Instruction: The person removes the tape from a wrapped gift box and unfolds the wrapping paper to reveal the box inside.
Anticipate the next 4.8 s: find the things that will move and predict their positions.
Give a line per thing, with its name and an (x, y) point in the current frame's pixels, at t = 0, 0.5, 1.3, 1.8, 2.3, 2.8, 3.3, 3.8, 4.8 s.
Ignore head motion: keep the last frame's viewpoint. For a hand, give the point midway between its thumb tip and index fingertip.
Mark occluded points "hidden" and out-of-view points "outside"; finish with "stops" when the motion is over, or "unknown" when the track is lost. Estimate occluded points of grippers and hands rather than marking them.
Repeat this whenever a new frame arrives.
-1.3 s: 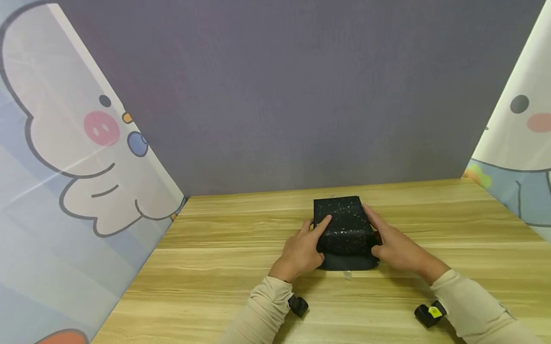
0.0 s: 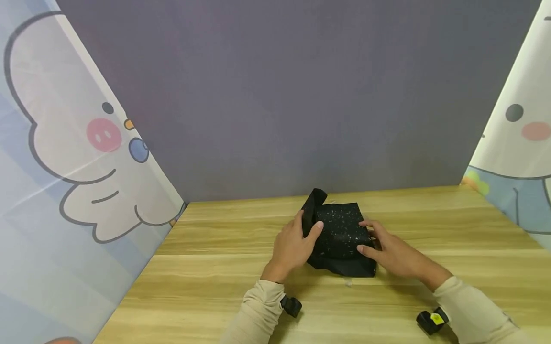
black speckled wrapping paper: (339, 237) (335, 238) (321, 240) (319, 241) (318, 242) (319, 242) (318, 242) (316, 245) (318, 254)
left hand: (312, 219) (296, 214) (274, 228) (295, 245) (310, 249) (317, 250) stops
right hand: (362, 238) (360, 236) (361, 237) (362, 237) (360, 235) (360, 236) (363, 235) (369, 231) (371, 229)

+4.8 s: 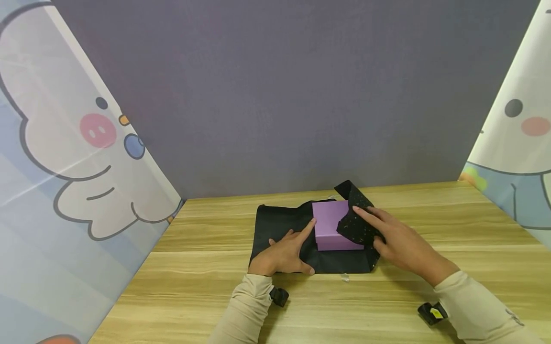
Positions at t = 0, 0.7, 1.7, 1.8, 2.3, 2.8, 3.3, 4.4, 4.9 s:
black speckled wrapping paper: (317, 251) (327, 256) (339, 255) (340, 255) (344, 256) (345, 256) stops
right hand: (369, 226) (383, 205) (406, 216) (406, 223) (402, 243) (408, 242) (412, 243) (416, 242) (416, 219)

